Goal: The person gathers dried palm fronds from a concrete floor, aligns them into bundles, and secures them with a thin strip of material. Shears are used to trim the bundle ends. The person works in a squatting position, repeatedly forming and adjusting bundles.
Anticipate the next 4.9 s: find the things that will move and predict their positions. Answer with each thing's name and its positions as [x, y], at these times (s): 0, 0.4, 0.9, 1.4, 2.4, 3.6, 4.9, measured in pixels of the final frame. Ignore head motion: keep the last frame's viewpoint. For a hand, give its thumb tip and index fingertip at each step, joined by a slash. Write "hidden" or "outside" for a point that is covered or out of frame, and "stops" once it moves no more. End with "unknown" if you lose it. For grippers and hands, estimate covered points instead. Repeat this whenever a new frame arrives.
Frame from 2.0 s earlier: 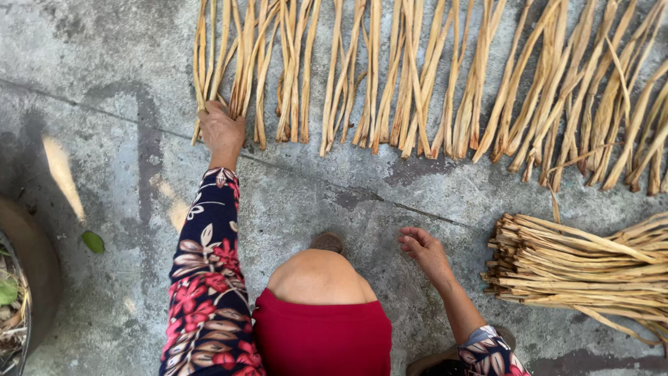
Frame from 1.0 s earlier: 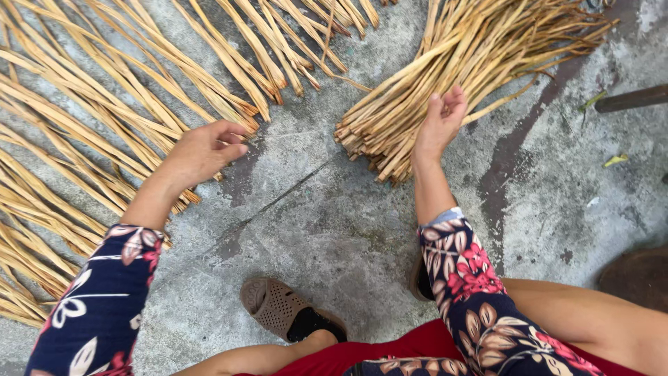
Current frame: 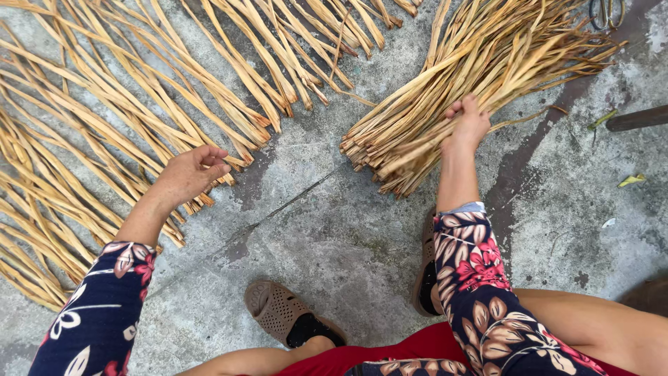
handful of dried fronds: [496, 94] [375, 89] [249, 114] outside outside [7, 289] [59, 307]
left hand: [231, 169]/[228, 158] [326, 178]/[320, 149] [261, 159]/[261, 145] outside [11, 317]/[25, 316] [51, 304]/[32, 305] [327, 125]/[331, 118]
right hand: [469, 95]/[467, 95] [367, 100]/[358, 94] [308, 143]/[296, 139] [311, 151]/[304, 148] [303, 180]/[298, 176] [294, 189]/[289, 184] [445, 138]/[442, 136]

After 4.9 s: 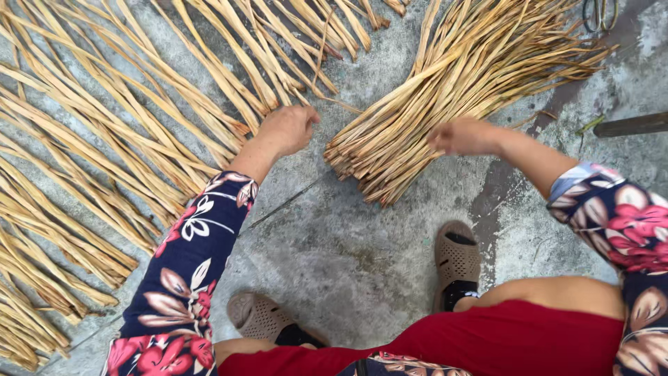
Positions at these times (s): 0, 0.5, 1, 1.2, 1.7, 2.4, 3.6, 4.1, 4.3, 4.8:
large pile of dried fronds: [454, 84] [450, 90] [446, 88] [454, 94] [443, 68] stops
handful of dried fronds: hidden hidden [422, 88] [428, 84] [435, 81] [468, 100] outside outside outside outside
left hand: [311, 129]/[315, 122] [391, 133]/[371, 100] [419, 153]/[393, 141] [404, 141]/[390, 131] [424, 140]/[408, 119] [433, 197]/[422, 183] outside outside outside outside
right hand: [432, 144]/[430, 140] [448, 142]/[442, 144] [450, 126]/[444, 126] [452, 127]/[446, 129] [446, 131]/[427, 139] [470, 50]/[448, 44] [392, 151]/[381, 150] [401, 137]/[393, 137] [402, 136]/[394, 136] [410, 134]/[401, 132]

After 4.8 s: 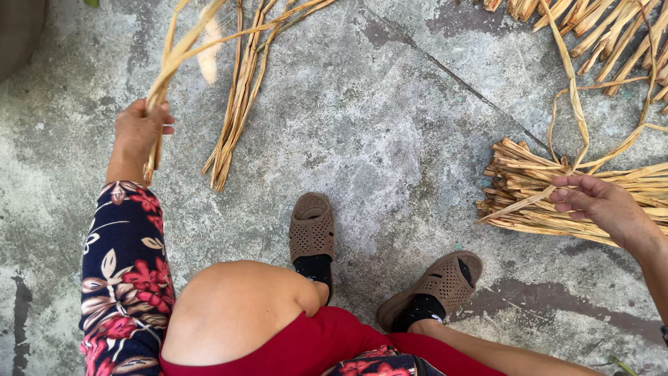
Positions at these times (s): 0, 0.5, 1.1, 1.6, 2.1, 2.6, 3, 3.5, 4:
handful of dried fronds: [204, 57] [180, 41] [221, 61] [251, 28] stops
long single dried frond: [577, 110] [577, 110] [577, 110] [577, 110] [577, 110] [628, 145] outside outside outside
left hand: [167, 109]/[167, 108] [127, 55]/[131, 60] [186, 122]/[178, 109] [251, 35]/[243, 10] [472, 105]/[485, 93] [497, 170]/[511, 157] [520, 172]/[539, 157] [523, 181]/[535, 166] [531, 183]/[536, 168]
right hand: [566, 192]/[556, 185] [573, 208]/[567, 198] [560, 206]/[556, 199] [556, 230]/[556, 218] [539, 258]/[542, 250] [524, 179]/[533, 194] [628, 201]/[628, 202] [561, 205]/[555, 202] [554, 196]/[551, 200]

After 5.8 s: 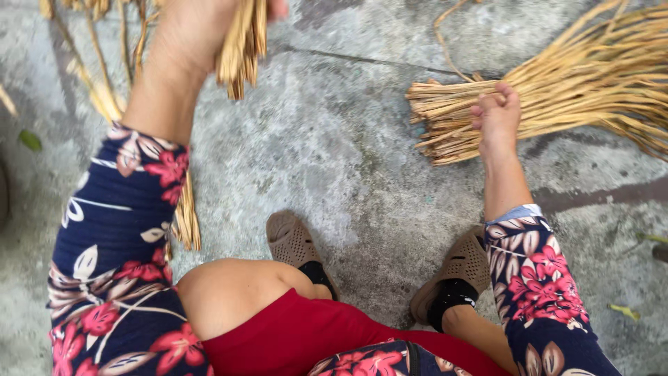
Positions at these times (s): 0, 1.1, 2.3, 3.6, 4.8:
handful of dried fronds: hidden [291, 125] [263, 112] [266, 123] [261, 106]
right hand: [480, 91]/[495, 79] [313, 184]/[307, 174] [312, 190]/[310, 188] [318, 193]/[319, 195] [470, 113]/[470, 98]

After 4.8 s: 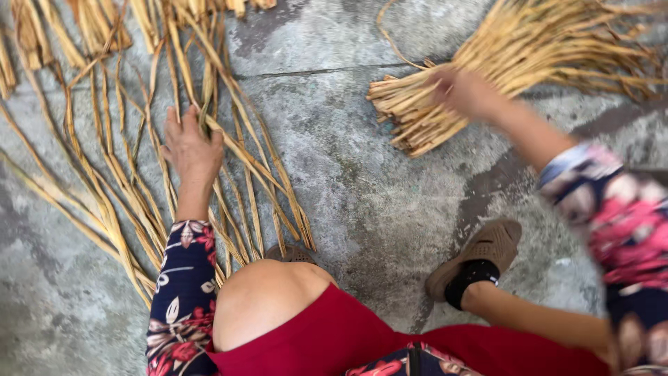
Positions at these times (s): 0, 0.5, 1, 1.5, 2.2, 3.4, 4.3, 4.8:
large pile of dried fronds: [506, 57] [506, 57] [491, 50] [482, 53] [499, 69] [534, 64] stops
handful of dried fronds: [221, 141] [229, 156] stops
handful of dried fronds: hidden hidden hidden hidden [460, 68] [460, 51] [321, 115] [307, 123]
handful of dried fronds: hidden hidden hidden hidden hidden [536, 29] [512, 40] [512, 36]
left hand: [221, 134]/[195, 109] [318, 110]/[317, 70] [427, 100]/[408, 65] [445, 132]/[407, 120] [455, 128]/[446, 126] [473, 79]/[459, 69] [347, 159]/[343, 162] [313, 167]/[306, 166]
right hand: [430, 97]/[425, 82] [492, 112]/[491, 101] [476, 112]/[469, 117] [464, 97]/[447, 107] [491, 111]/[500, 95] [527, 36]/[519, 36] [503, 48]/[498, 52] [505, 45]/[496, 51]

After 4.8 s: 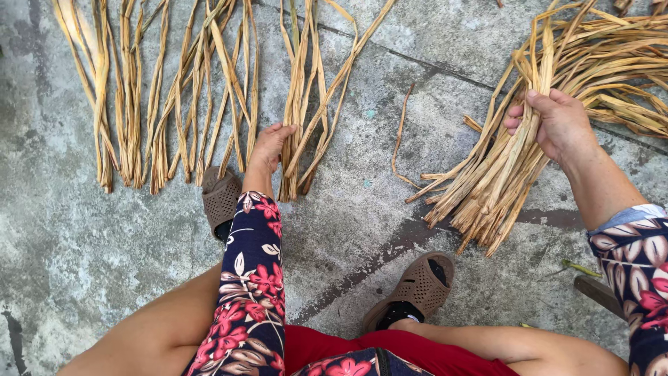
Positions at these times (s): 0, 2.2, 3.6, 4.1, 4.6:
large pile of dried fronds: [538, 115] [538, 115] [538, 115] [530, 123] [497, 111]
handful of dried fronds: [308, 78] [387, 71] stops
handful of dried fronds: [540, 84] [384, 5] [288, 74] stops
left hand: [296, 123]/[294, 120] [343, 94]/[354, 61] [361, 127]/[355, 113] [453, 171]/[439, 146] [462, 176]/[438, 162]
right hand: [532, 92]/[522, 96] outside [570, 139]/[566, 154] [511, 144]/[505, 142] [468, 134]/[466, 132]

